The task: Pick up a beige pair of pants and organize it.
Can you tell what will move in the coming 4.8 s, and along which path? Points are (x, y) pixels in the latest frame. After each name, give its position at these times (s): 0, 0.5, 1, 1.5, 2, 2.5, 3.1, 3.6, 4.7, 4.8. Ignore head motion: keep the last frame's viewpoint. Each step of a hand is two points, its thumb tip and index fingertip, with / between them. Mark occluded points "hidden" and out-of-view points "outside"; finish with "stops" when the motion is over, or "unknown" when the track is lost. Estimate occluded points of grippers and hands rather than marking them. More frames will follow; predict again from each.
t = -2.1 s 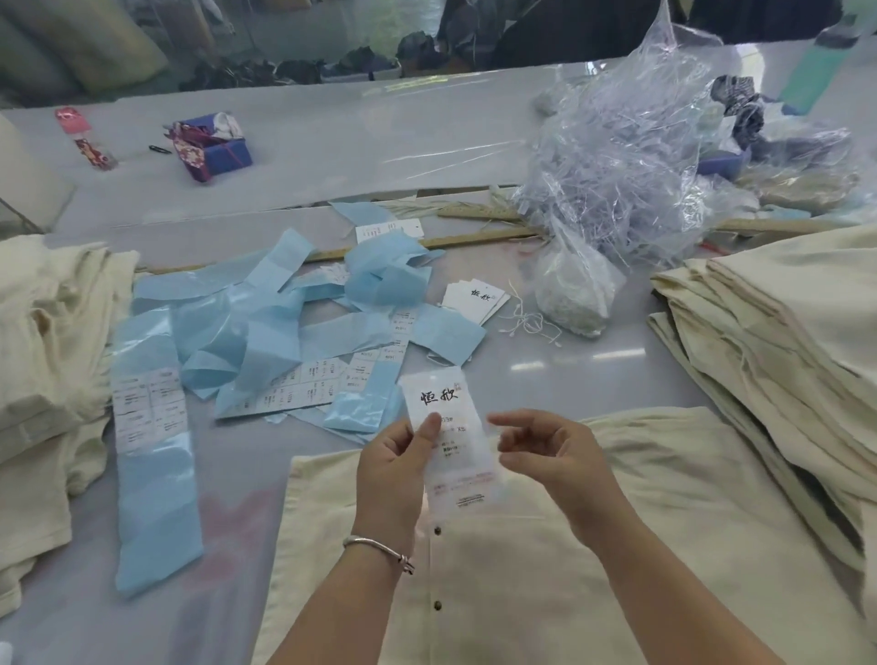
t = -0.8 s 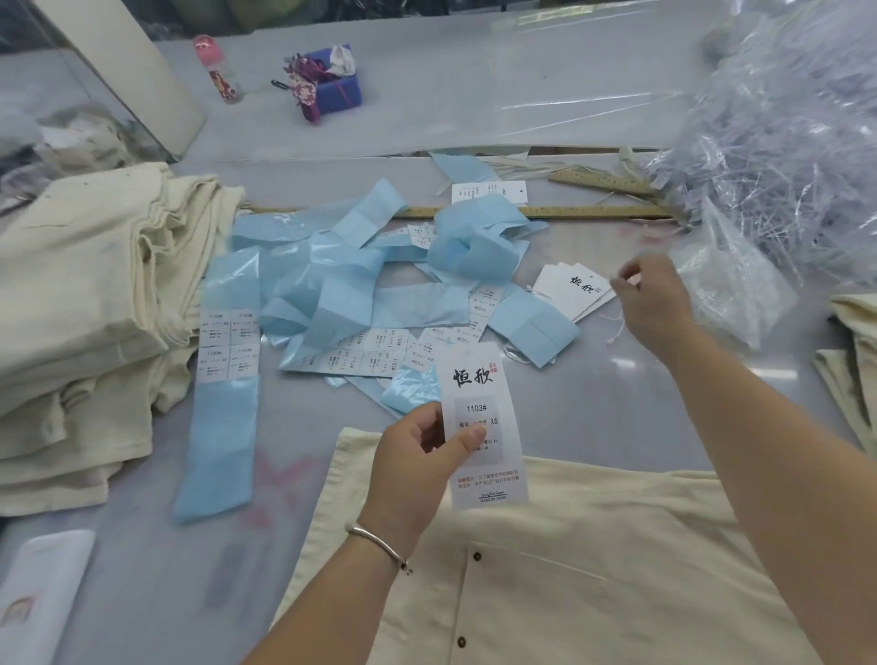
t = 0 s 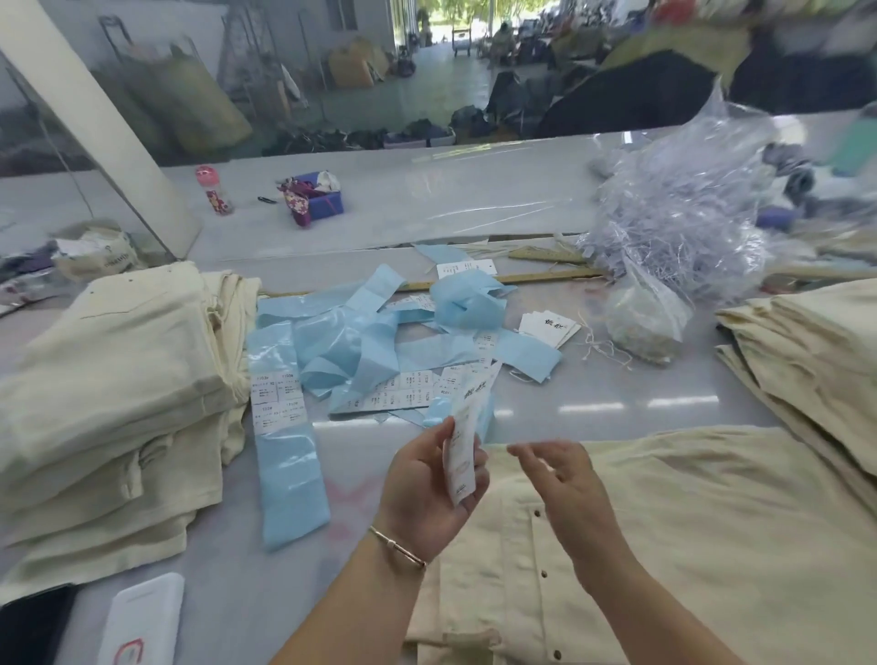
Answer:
white hang tag: (466, 432) (428, 522) (412, 560) (409, 597) (433, 553) (512, 586) (606, 482) (586, 542) (616, 538) (566, 571)
thin white tag string: (567, 391) (551, 524) (459, 478) (447, 486) (457, 499) (521, 503) (493, 548) (464, 631) (457, 614) (449, 607)
left hand: (458, 420)/(476, 432) (416, 501)/(436, 489) (425, 555)/(412, 494) (412, 567)/(425, 516) (453, 491)/(446, 471) (494, 508)/(491, 497) (465, 626)/(467, 584) (459, 630)/(459, 627) (444, 608)/(454, 597) (424, 595)/(445, 569)
right hand: (519, 447)/(511, 450) (429, 506)/(411, 484) (452, 477)/(451, 502) (455, 487)/(452, 519) (496, 494)/(482, 455) (555, 501)/(554, 511) (489, 545)/(490, 549) (464, 618)/(462, 624) (493, 551)/(477, 550) (528, 533)/(511, 528)

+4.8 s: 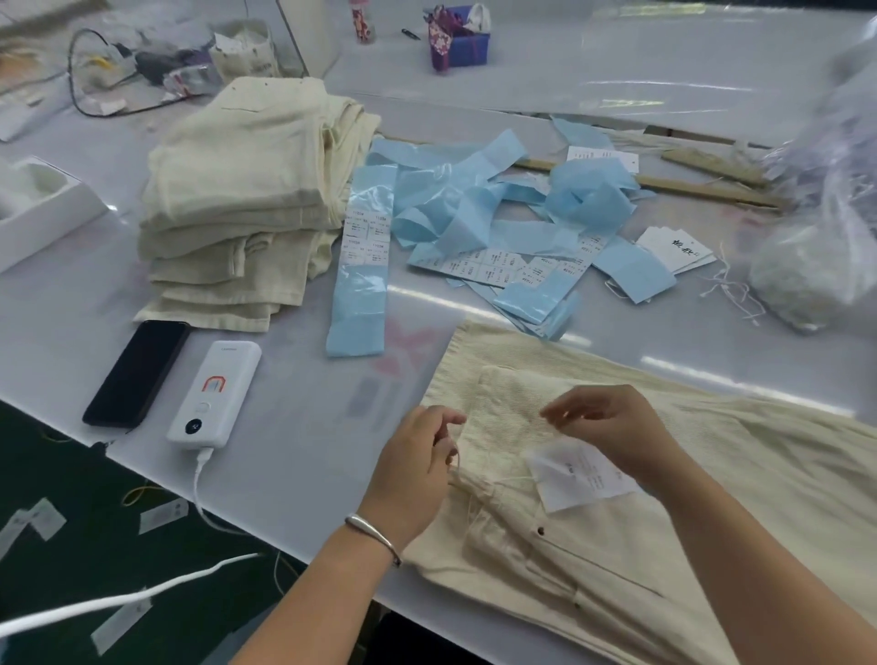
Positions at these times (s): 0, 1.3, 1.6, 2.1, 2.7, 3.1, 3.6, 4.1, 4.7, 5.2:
white hang tag: (581, 472) (612, 480) (603, 465) (499, 474) (494, 479) (495, 474) (539, 485) (566, 524) (566, 524) hidden
beige pants: (671, 514) (671, 514) (671, 514) (671, 514) (671, 514) (671, 514) (671, 514) (728, 521) (723, 582) (862, 655)
thin white tag string: (458, 452) (483, 471) (509, 448) (504, 444) (501, 453) (505, 457) (498, 459) hidden hidden hidden
left hand: (440, 434)/(465, 422) (487, 447)/(483, 453) (501, 443)/(499, 449) (503, 447)/(497, 456) (503, 454)/(494, 462) (507, 457)/(492, 452) (500, 443)/(490, 443) (584, 440)/(567, 343) (664, 482)/(645, 457) outside
right hand: (557, 427)/(542, 415) (525, 458)/(522, 458) (526, 446)/(522, 452) (510, 446)/(504, 441) (518, 454)/(511, 436) (510, 455)/(515, 445) (584, 416)/(606, 340) (622, 420)/(617, 406) (778, 664)/outside outside

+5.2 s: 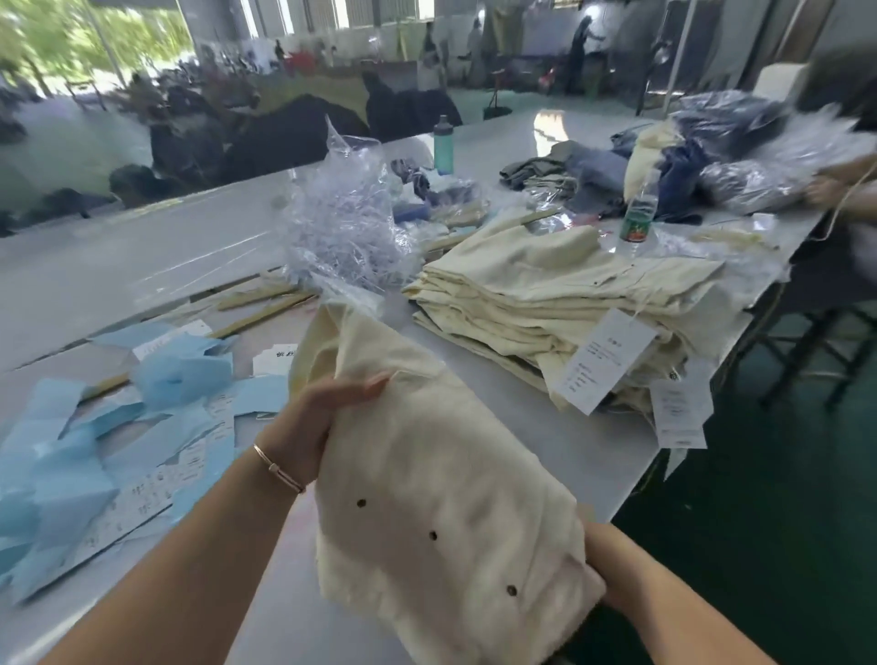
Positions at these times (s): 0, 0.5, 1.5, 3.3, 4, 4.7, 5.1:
beige pants: (445, 487) (584, 226) (391, 327) stops
beige pants: hidden hidden hidden hidden (365, 471) (422, 495) (401, 517)
left hand: (397, 391)/(402, 372) (489, 156)/(494, 143) (461, 320)/(457, 313) unknown
right hand: (525, 474)/(514, 512) (694, 205)/(654, 123) (515, 237)/(525, 236) unknown

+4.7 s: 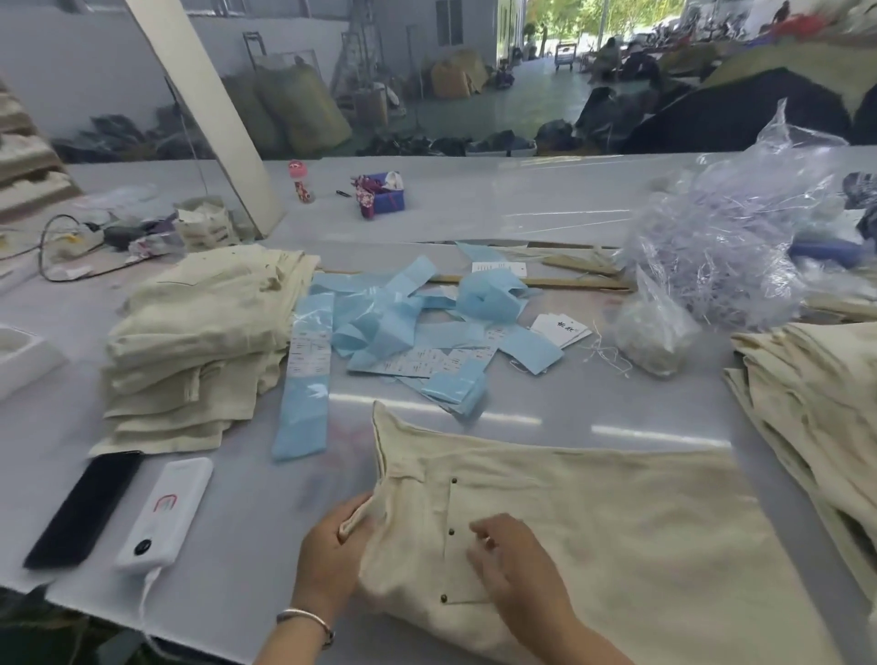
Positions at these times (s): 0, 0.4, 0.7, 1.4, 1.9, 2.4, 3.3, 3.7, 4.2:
beige pants: (589, 542) (600, 554) (615, 573) (631, 578) (632, 584) (621, 586) (610, 568) (479, 558) (479, 558)
left hand: (373, 526)/(377, 505) (359, 537)/(363, 513) (372, 515)/(386, 498) (399, 535)/(377, 448) (394, 535)/(397, 475) (388, 502)/(409, 483) (386, 496)/(393, 492) (285, 443)/(296, 433) (302, 362)/(293, 351)
right hand: (464, 554)/(469, 525) (385, 544)/(411, 514) (448, 534)/(433, 519) (500, 479)/(462, 482) (492, 502)/(517, 487) (400, 516)/(397, 496) (411, 521)/(410, 517) (358, 438)/(346, 434) (318, 371)/(317, 353)

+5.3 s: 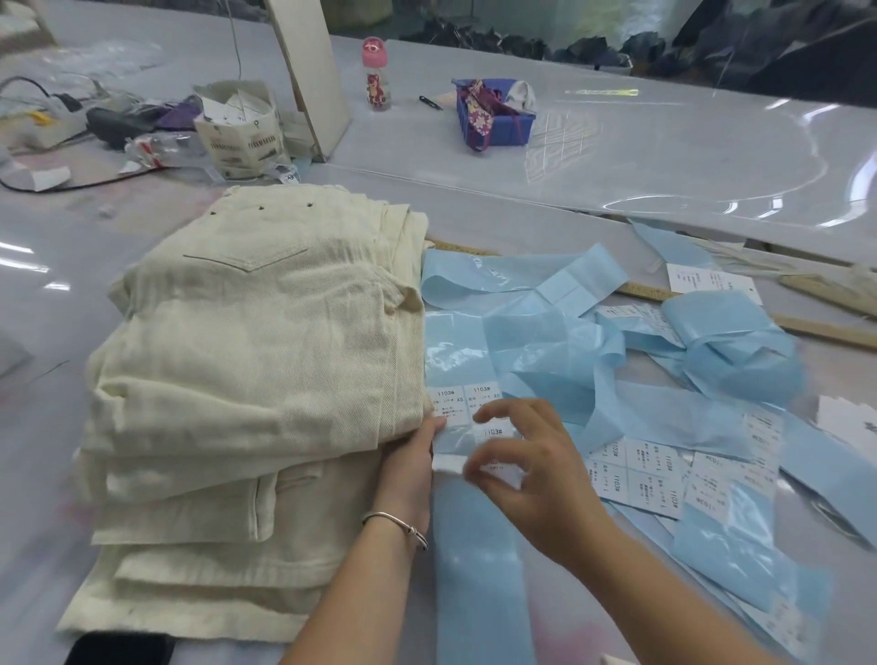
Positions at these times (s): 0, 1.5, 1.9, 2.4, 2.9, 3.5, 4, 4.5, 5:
small white size sticker: (449, 463) outside outside outside outside outside outside outside outside
white hang tag: (855, 428) (855, 428) (855, 434) outside outside outside outside outside outside
left hand: (446, 418)/(458, 413) outside outside outside outside outside outside unknown
right hand: (465, 473)/(468, 477) outside (867, 449)/outside outside outside outside outside unknown

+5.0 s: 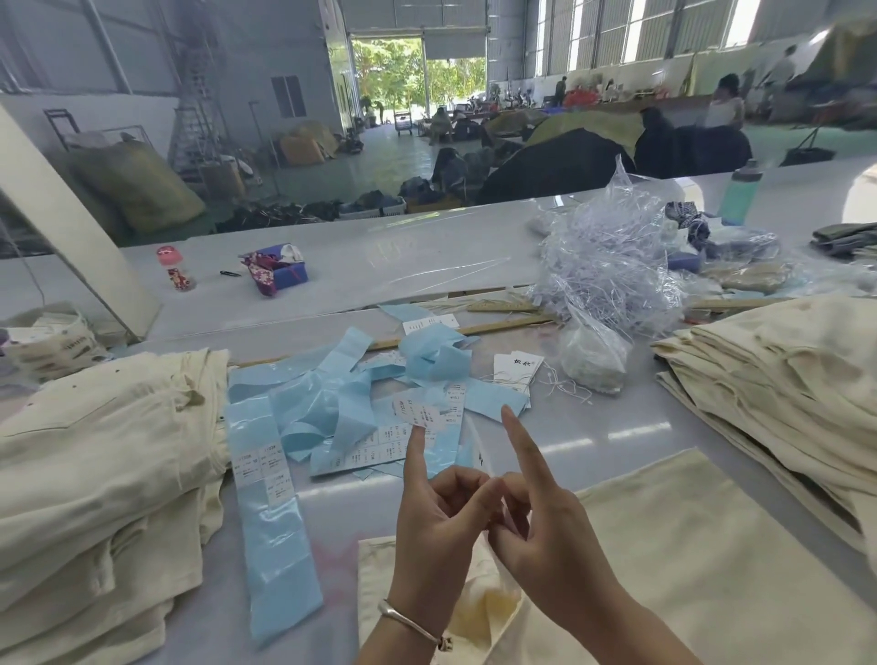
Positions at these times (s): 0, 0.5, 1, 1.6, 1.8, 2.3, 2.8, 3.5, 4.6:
small white size sticker: (422, 414) (464, 458) (481, 457) (484, 453) (490, 451) (510, 478) (493, 488) (538, 464) (508, 459)
white hang tag: (504, 514) (498, 498) (489, 482) (484, 479) (488, 472) (508, 486) (496, 494) (538, 465) (506, 458)
thin white tag string: hidden hidden hidden hidden hidden hidden hidden (571, 356) (524, 364)
left hand: (508, 481)/(418, 415) (462, 474)/(459, 461) (494, 479)/(477, 466) (508, 483)/(423, 415) (502, 483)/(430, 415) (519, 515)/(491, 465) (517, 488)/(512, 474) (543, 431)/(540, 443) (516, 436)/(504, 436)
right hand: (489, 514)/(502, 403) (499, 541)/(490, 453) (490, 526)/(481, 441) (475, 523)/(479, 431) (479, 504)/(480, 429) (511, 445)/(520, 427) (498, 438)/(494, 443) (549, 435)/(540, 425) (548, 346)/(552, 342)

